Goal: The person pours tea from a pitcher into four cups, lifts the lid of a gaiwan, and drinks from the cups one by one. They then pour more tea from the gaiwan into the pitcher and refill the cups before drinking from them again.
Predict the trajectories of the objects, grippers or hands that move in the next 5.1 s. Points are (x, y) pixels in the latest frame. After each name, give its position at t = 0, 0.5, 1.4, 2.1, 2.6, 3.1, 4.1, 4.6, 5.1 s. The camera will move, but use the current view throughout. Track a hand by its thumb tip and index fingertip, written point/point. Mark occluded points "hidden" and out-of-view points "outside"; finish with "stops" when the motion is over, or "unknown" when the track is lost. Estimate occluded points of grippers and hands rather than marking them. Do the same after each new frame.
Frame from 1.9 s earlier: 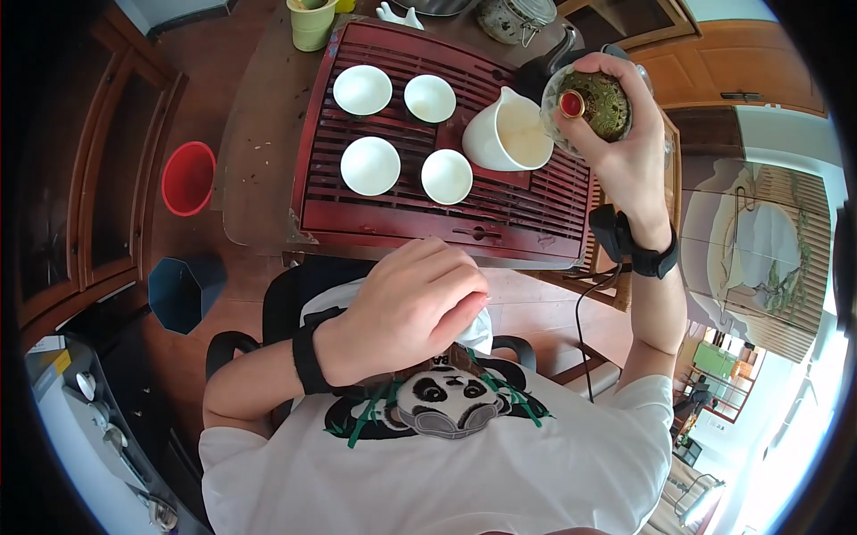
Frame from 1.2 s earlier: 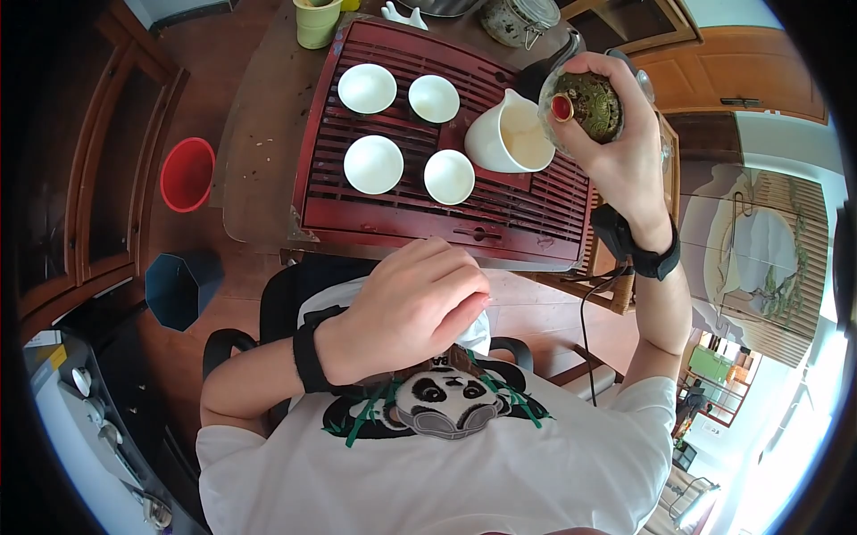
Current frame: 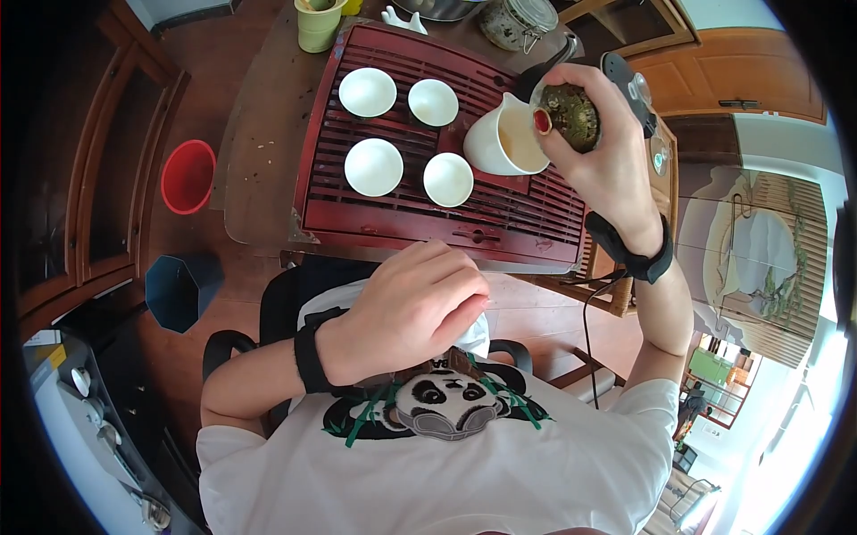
green gaiwan lid with red knob: (566, 118) (577, 120) (582, 204) (583, 207) stops
patterned gaiwan bowl: (562, 115) (574, 115) (574, 203) (575, 207) stops
white tea pitcher: (508, 138) (508, 138) (508, 138) (508, 138) (508, 138) (508, 138) (502, 101) (450, 85) (436, 81)
left hand: (478, 302)/(474, 299) (475, 300)/(480, 295) (471, 294)/(480, 290) (459, 282)/(469, 280) (383, 282)/(384, 281) (331, 278)/(332, 285) (332, 261)/(322, 271) (328, 255)/(320, 266) (324, 255)/(317, 264)
right hand: (557, 127)/(553, 83) (562, 128)/(566, 86) (564, 198)/(586, 183) (567, 206)/(584, 188) (572, 216)/(604, 188) (485, 178)/(588, 145) (456, 134)/(520, 62) (409, 134)/(458, 44) (399, 131)/(433, 38)

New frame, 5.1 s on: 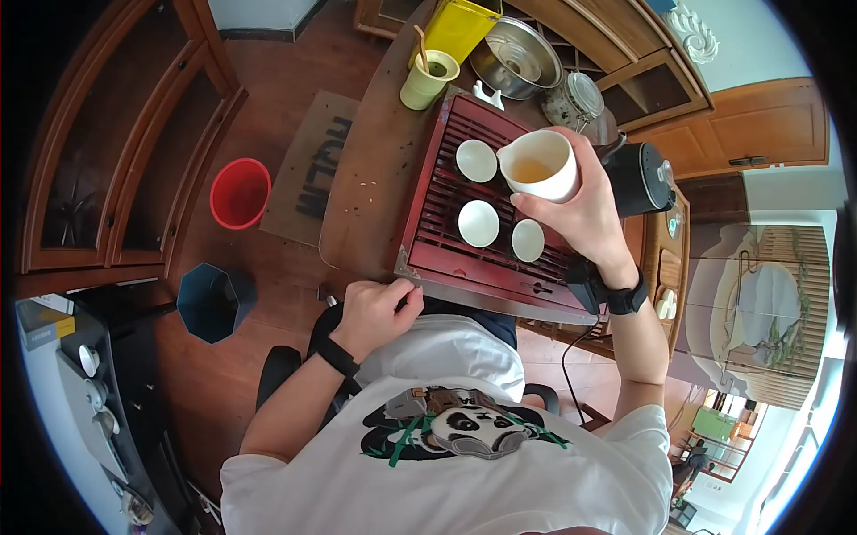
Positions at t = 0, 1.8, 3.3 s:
white tea pitcher: (540, 166) (550, 163) (593, 177)
right hand: (516, 201)/(542, 132) (531, 196)/(557, 137) (574, 202)/(595, 151)

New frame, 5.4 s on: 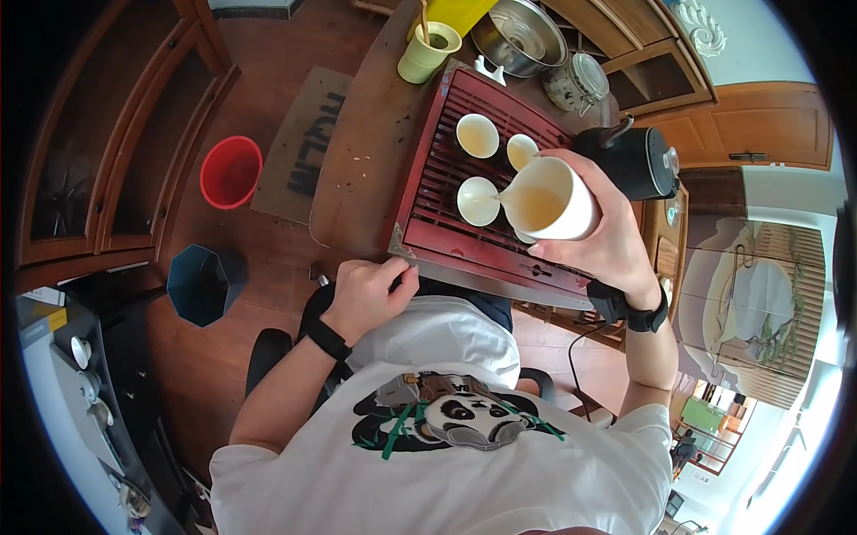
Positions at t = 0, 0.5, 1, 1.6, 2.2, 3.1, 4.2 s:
white tea pitcher: (549, 199) (548, 199) (546, 198) (580, 223) (581, 226) (577, 222) (584, 197)
left hand: (411, 270)/(402, 277) (412, 270)/(403, 277) (412, 269)/(402, 277) (413, 270)/(405, 277) (412, 271)/(406, 276) (413, 270)/(405, 276) (432, 293)/(435, 294)

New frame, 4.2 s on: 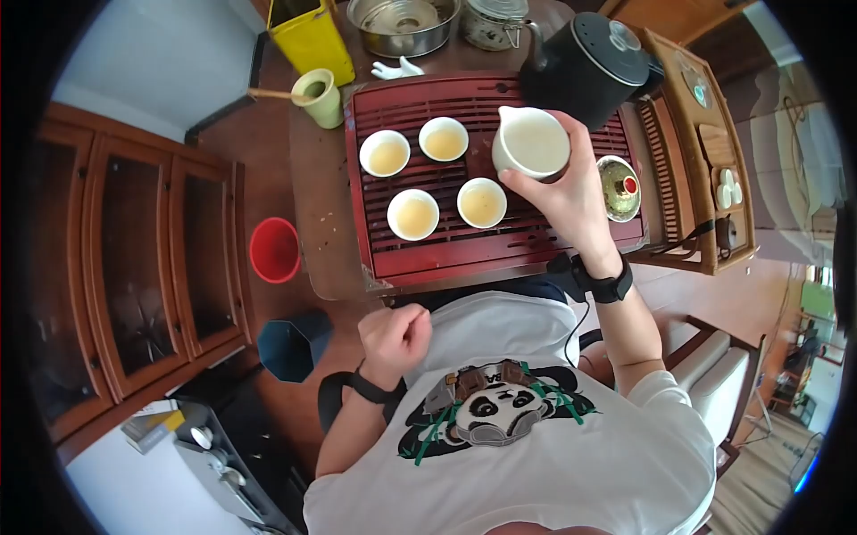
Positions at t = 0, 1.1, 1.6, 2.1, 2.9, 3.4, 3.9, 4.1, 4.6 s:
green gaiwan lid with red knob: (620, 187) (620, 187) (620, 209) (622, 209) (672, 197) (677, 198) (675, 200) (674, 200) (660, 200)
patterned gaiwan bowl: (616, 190) (616, 190) (613, 209) stops
small teacup with white interior: (481, 203) (481, 203) (508, 217) (558, 228) (607, 209) (617, 205) (620, 207) (617, 207) (609, 206)
left hand: (423, 310)/(421, 312) (494, 229)/(473, 173) (515, 239)/(504, 189) (561, 252)/(556, 193) (606, 233)/(615, 180) (605, 229)/(635, 181) (604, 227)/(642, 187) (603, 225)/(639, 186) (604, 230)/(616, 176)
right hand: (505, 174)/(548, 114) (594, 213)/(623, 153) (592, 230)/(629, 172) (615, 223)/(621, 194) (663, 205)/(675, 183) (666, 207)/(680, 185) (664, 207)/(678, 185) (664, 207)/(678, 185) (651, 207)/(662, 186)

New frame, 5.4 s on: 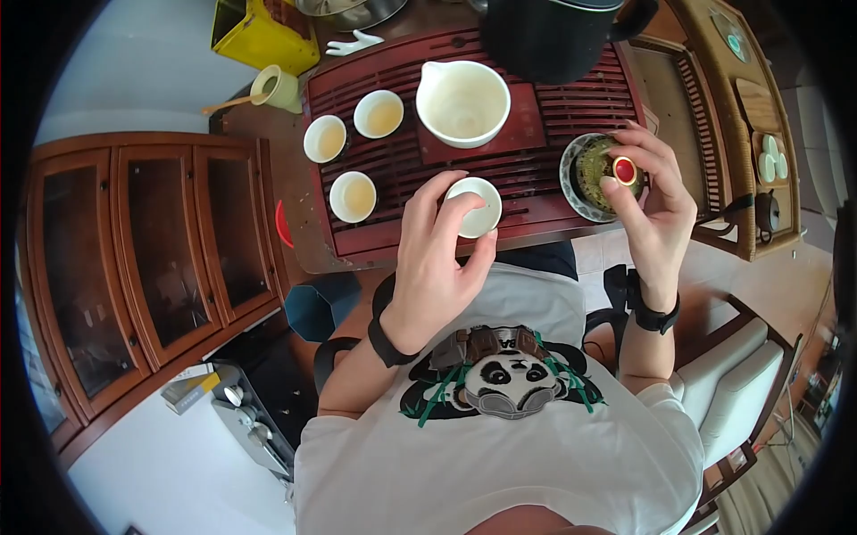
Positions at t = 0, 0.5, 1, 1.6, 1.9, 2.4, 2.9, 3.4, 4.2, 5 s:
small teacup with white interior: (473, 207) (469, 204) (473, 206) (473, 207) (468, 206) (467, 205) (465, 204) (461, 195) (455, 188) (455, 188)
left hand: (484, 231)/(478, 195) (480, 229)/(478, 200) (483, 230)/(475, 208) (482, 231)/(468, 219) (479, 229)/(461, 216) (477, 227)/(460, 220) (476, 226)/(459, 218) (476, 220)/(457, 200) (461, 219)/(455, 215) (356, 213)/(421, 213)

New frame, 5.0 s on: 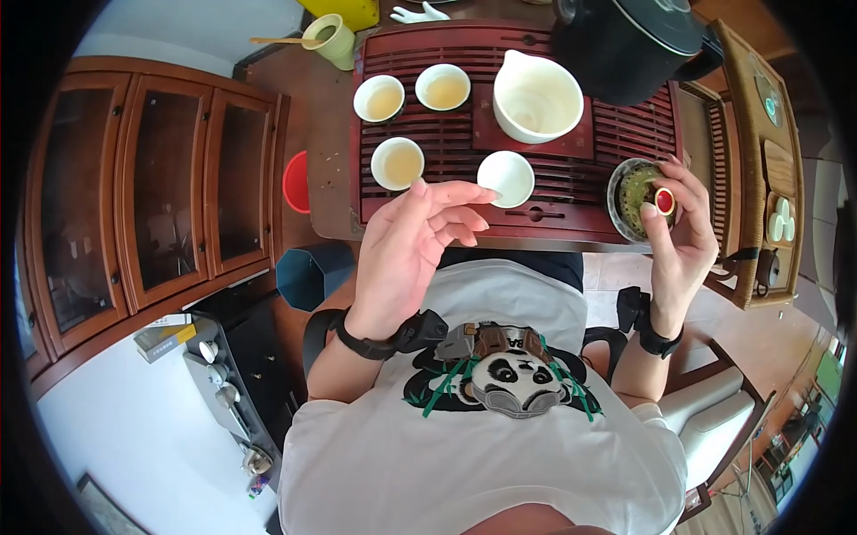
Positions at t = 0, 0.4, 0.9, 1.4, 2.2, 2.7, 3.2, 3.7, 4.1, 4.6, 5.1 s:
green gaiwan lid with red knob: (648, 199) (654, 203) (657, 202) (651, 201) (654, 203) (659, 202) (674, 203) (695, 203) (704, 209) (693, 212) (660, 199)
small teacup with white interior: (505, 179) (505, 179) (505, 179) (505, 179) (463, 163) stops
small teacup with white interior: (398, 163) (398, 163) (398, 163) (398, 163) (398, 163) (398, 163) (394, 168) (517, 202) (618, 201) (635, 198) (520, 181)
left hand: (412, 179)/(476, 194) (290, 211)/(286, 218) (296, 218)/(311, 195) (460, 215)/(432, 175) (465, 188)/(454, 140) (374, 181)/(352, 151) (413, 189)/(382, 141) (533, 243)/(515, 159) (606, 228)/(633, 167) (616, 212)/(666, 172) (534, 216)/(512, 137)
right hand: (643, 207)/(656, 185) (650, 209)/(663, 185) (656, 209)/(666, 183) (646, 209)/(659, 185) (650, 212)/(663, 188) (653, 209)/(666, 186) (670, 206)/(685, 186) (687, 207)/(704, 189) (695, 213)/(713, 194) (683, 214)/(700, 195) (649, 206)/(665, 185)

